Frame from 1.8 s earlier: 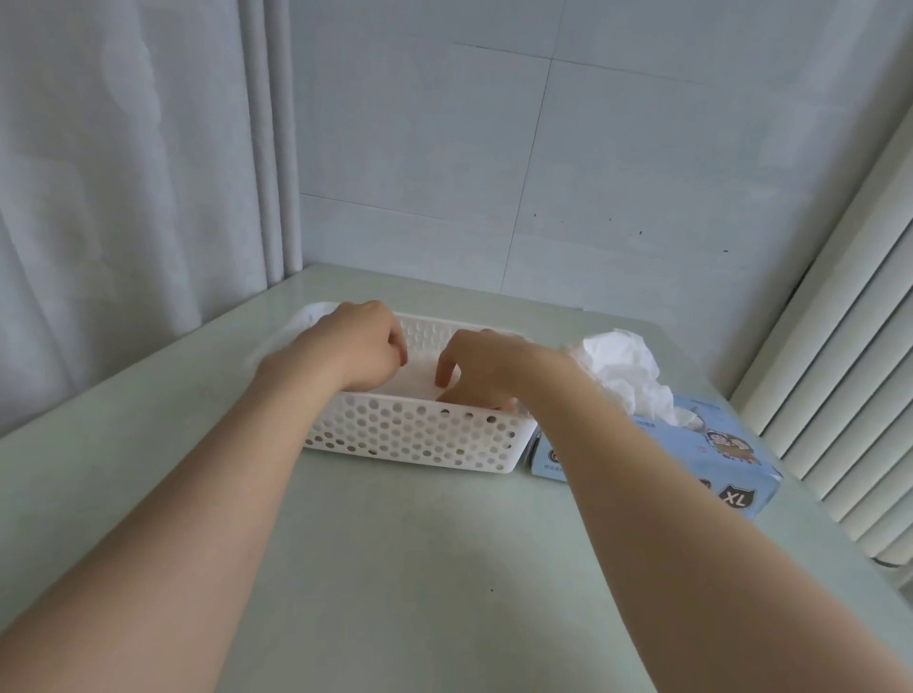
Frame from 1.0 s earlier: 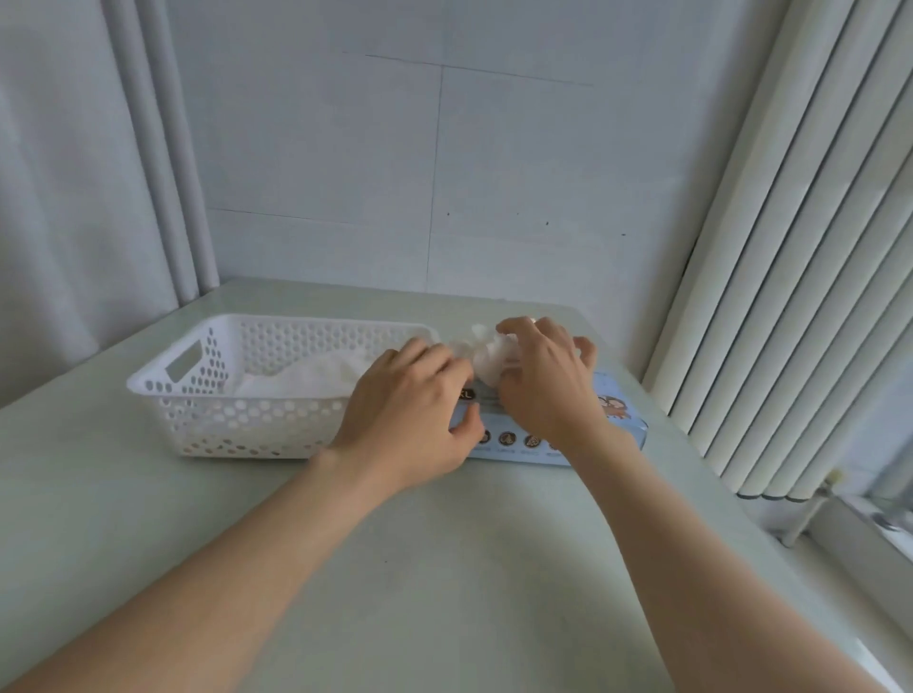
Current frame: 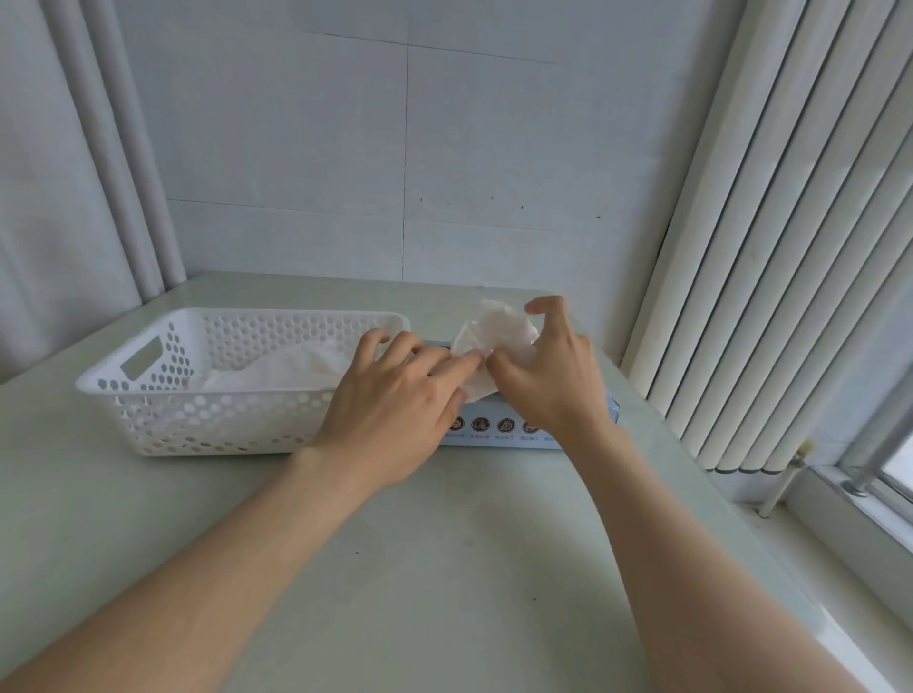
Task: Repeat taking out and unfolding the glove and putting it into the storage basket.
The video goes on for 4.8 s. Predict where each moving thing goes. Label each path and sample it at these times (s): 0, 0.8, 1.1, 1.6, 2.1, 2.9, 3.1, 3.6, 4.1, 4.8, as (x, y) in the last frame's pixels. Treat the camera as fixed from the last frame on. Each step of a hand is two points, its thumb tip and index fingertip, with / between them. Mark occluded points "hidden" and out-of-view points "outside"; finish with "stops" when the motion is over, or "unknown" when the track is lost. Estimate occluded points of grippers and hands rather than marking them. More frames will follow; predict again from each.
white disposable glove: (502, 336) (562, 315) (565, 278) (475, 407) (440, 409) (395, 413) (363, 358) (281, 344) (253, 312) (258, 315)
left hand: (456, 386)/(467, 353) (452, 388)/(448, 377) (452, 388)/(454, 372) (443, 320)/(456, 316) (414, 301)/(412, 322) (387, 271)/(387, 292) (358, 255)/(346, 283) (245, 247)/(257, 274) (232, 237)/(200, 287) (193, 217)/(213, 248)
right hand: (499, 349)/(526, 310) (625, 265)/(605, 288) (625, 250)/(607, 255) (449, 302)/(478, 334) (443, 344)/(437, 347) (415, 334)/(415, 352) (416, 325)/(410, 332) (337, 322)/(340, 304) (329, 252)/(323, 249) (309, 273)/(313, 306)

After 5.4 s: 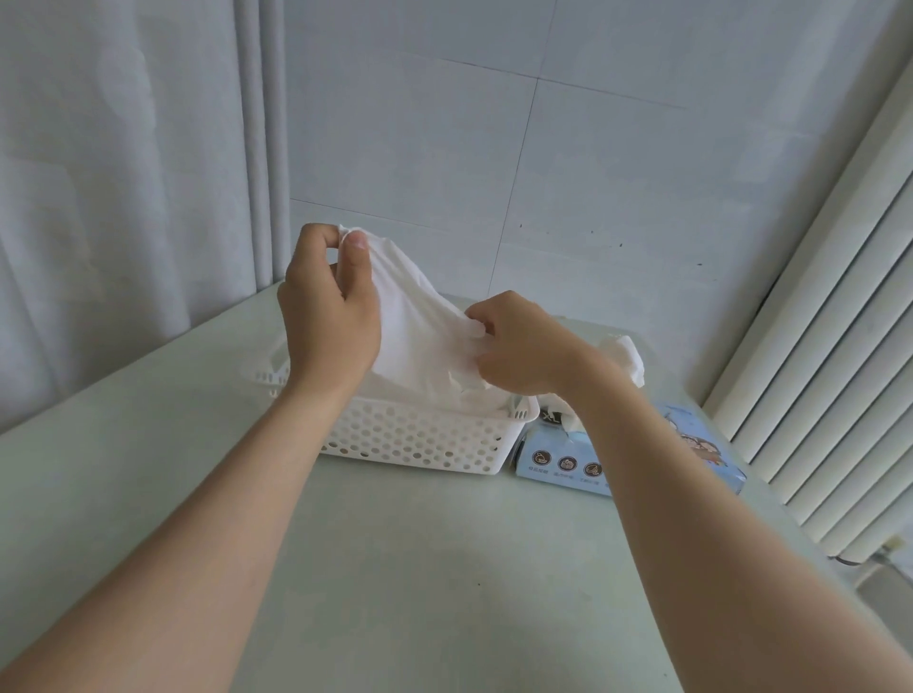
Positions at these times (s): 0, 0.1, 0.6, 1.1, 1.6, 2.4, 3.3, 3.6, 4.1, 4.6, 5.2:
white disposable glove: (421, 336) (420, 329) (446, 318) (429, 372) (380, 379) (409, 379) (449, 372) stops
white disposable glove: (619, 363) (619, 363) (619, 363) (619, 363) (619, 363) (619, 363) (609, 390) (621, 399) (675, 383) (738, 376) (674, 379)
left hand: (353, 233)/(353, 255) (367, 229)/(368, 252) (403, 234)/(402, 261) (368, 298)/(353, 305) (320, 339)/(330, 319) (390, 385)/(388, 388) (556, 362)/(575, 360) (598, 377)/(602, 368) (657, 389)/(652, 348) (671, 373)/(595, 415) (661, 345)/(644, 362)
right hand: (498, 358)/(480, 362) (472, 370)/(459, 346) (496, 293)/(498, 313) (446, 327)/(457, 345) (409, 393)/(421, 382) (412, 407)/(415, 356) (610, 381)/(617, 359) (637, 376)/(622, 382) (705, 351)/(687, 355) (799, 352)/(768, 359) (683, 348)/(685, 352)

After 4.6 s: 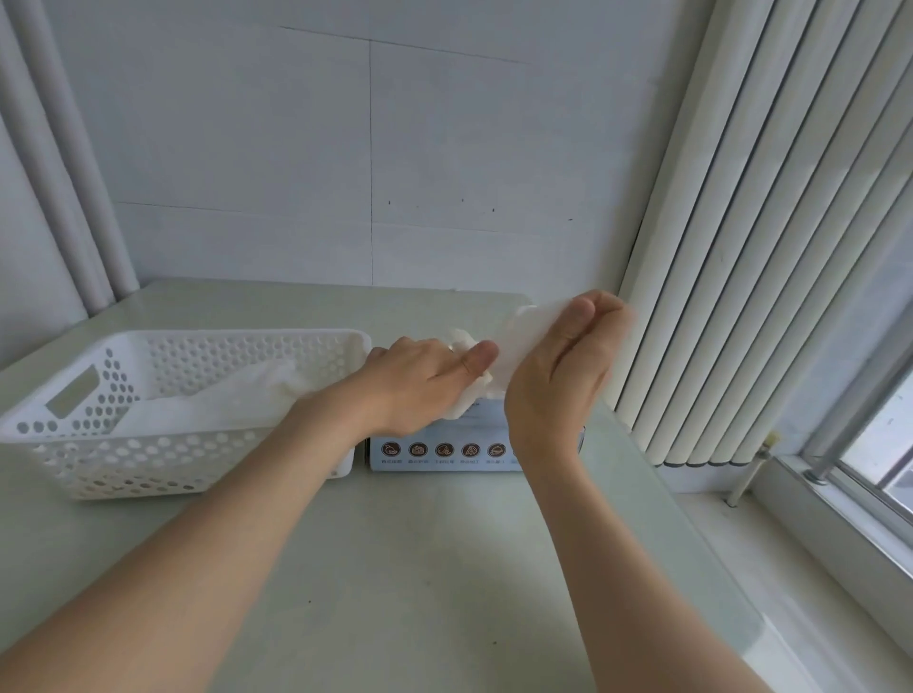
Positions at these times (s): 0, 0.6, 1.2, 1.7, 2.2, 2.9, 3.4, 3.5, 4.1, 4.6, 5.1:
white disposable glove: (521, 343) (437, 364) (445, 337) (414, 329) (315, 277) (191, 321) (148, 366) (178, 374) stops
white disposable glove: hidden hidden hidden hidden hidden (445, 347) (445, 347) (445, 347) (445, 347) (430, 367) (433, 368)
left hand: (489, 344)/(435, 397) (468, 320)/(465, 337) (433, 289)/(443, 307) (405, 259)/(408, 270) (285, 211)/(294, 229) (216, 318)/(204, 321) (136, 406)/(142, 379) (142, 399)/(173, 360) (229, 407)/(258, 373) (382, 376)/(368, 350) (433, 366)/(428, 344)
right hand: (593, 306)/(569, 316) (488, 319)/(487, 324) (453, 344)/(472, 317) (425, 314)/(451, 330) (376, 292)/(376, 286) (309, 332)/(311, 305) (268, 385)/(264, 341) (263, 379)/(250, 356) (279, 361)/(264, 359) (453, 357)/(455, 322) (465, 337)/(456, 335)

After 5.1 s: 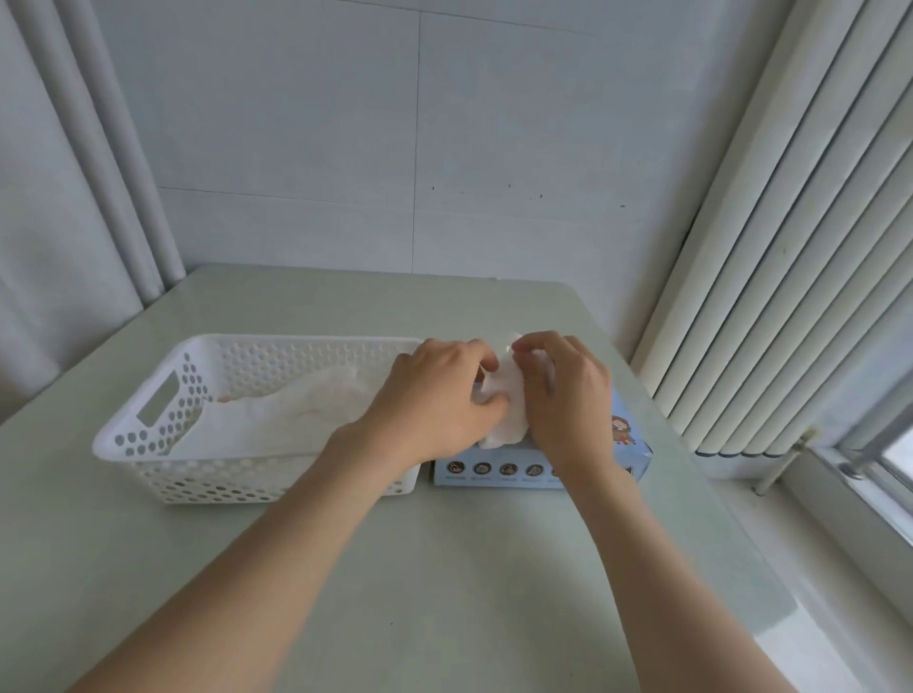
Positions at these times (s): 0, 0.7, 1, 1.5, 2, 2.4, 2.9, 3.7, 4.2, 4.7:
white disposable glove: (506, 393) (517, 373) (499, 344) (467, 354) (436, 362) (350, 326) (297, 324) (268, 398) (275, 407) (290, 402)
left hand: (504, 389)/(495, 362) (513, 342)/(513, 344) (459, 281)/(461, 296) (422, 324)/(418, 317) (444, 300)/(459, 335) (340, 271)/(330, 271) (308, 246)/(320, 261) (259, 369)/(249, 364) (295, 454)/(320, 398) (414, 374)/(410, 357)
right hand: (531, 353)/(521, 350) (502, 402)/(512, 329) (496, 397)/(532, 313) (506, 343)/(500, 351) (471, 285)/(462, 292) (399, 274)/(394, 280) (396, 321)/(379, 324) (343, 381)/(342, 355) (329, 449)/(339, 407) (452, 354)/(431, 331)

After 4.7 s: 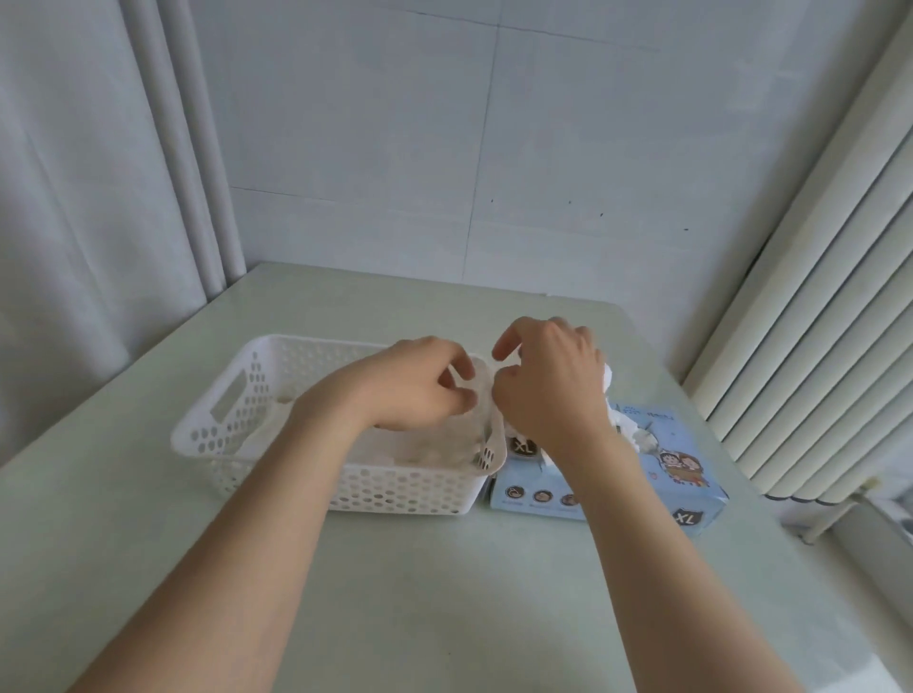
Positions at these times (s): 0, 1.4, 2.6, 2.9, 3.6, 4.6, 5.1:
white disposable glove: (611, 407) (634, 357) (557, 373) (541, 372) (394, 386) (368, 411) (359, 409)
left hand: (482, 393)/(475, 374) (572, 435)/(585, 433) (518, 293)/(492, 305) (476, 264)/(466, 273) (363, 339)/(343, 340) (365, 413)/(369, 400) (369, 427)/(368, 407)
right hand: (520, 375)/(499, 349) (679, 336)/(660, 337) (594, 353)/(600, 359) (552, 324)/(557, 319) (426, 359)/(432, 350) (396, 428)/(382, 423) (361, 402)/(381, 435)

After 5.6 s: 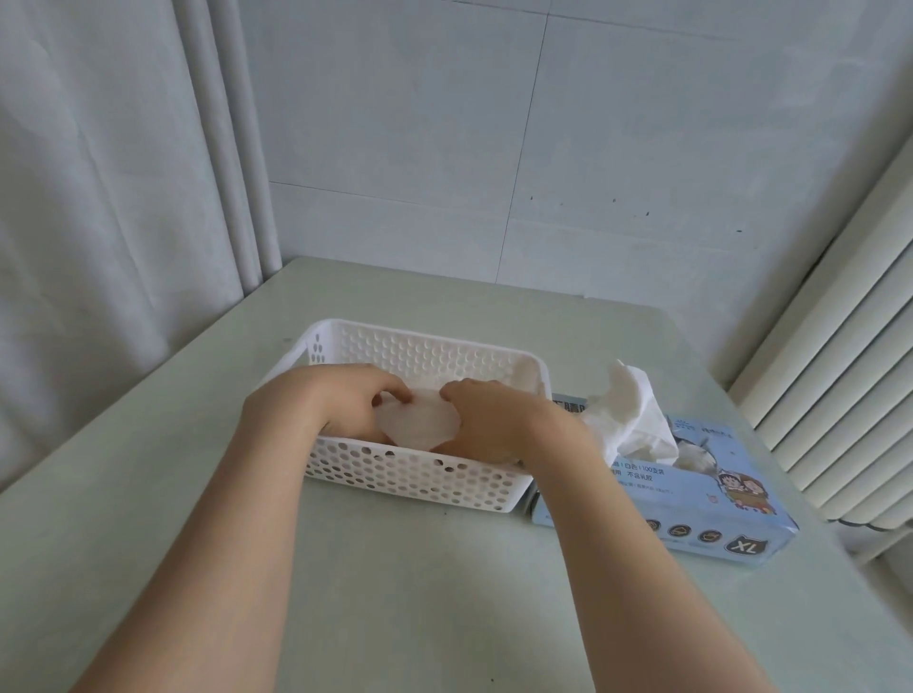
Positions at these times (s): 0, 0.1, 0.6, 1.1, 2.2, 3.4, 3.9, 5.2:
white disposable glove: (418, 419) (419, 420) (449, 433) stops
white disposable glove: (628, 417) (628, 417) (628, 417) (613, 429) (646, 411) (569, 353) (572, 378) (506, 366)
left hand: (397, 456)/(416, 397) (398, 453)/(417, 398) (470, 355)/(506, 367) (582, 425)/(578, 435) (602, 401)/(604, 383) (501, 283)/(502, 290) (554, 342)/(547, 302) (447, 243)/(452, 264)
right hand: (435, 448)/(448, 412) (435, 454)/(449, 420) (554, 351)/(521, 344) (623, 406)/(617, 378) (682, 354)/(677, 364) (588, 428)/(635, 457) (611, 383)/(617, 361) (521, 313)/(543, 327)

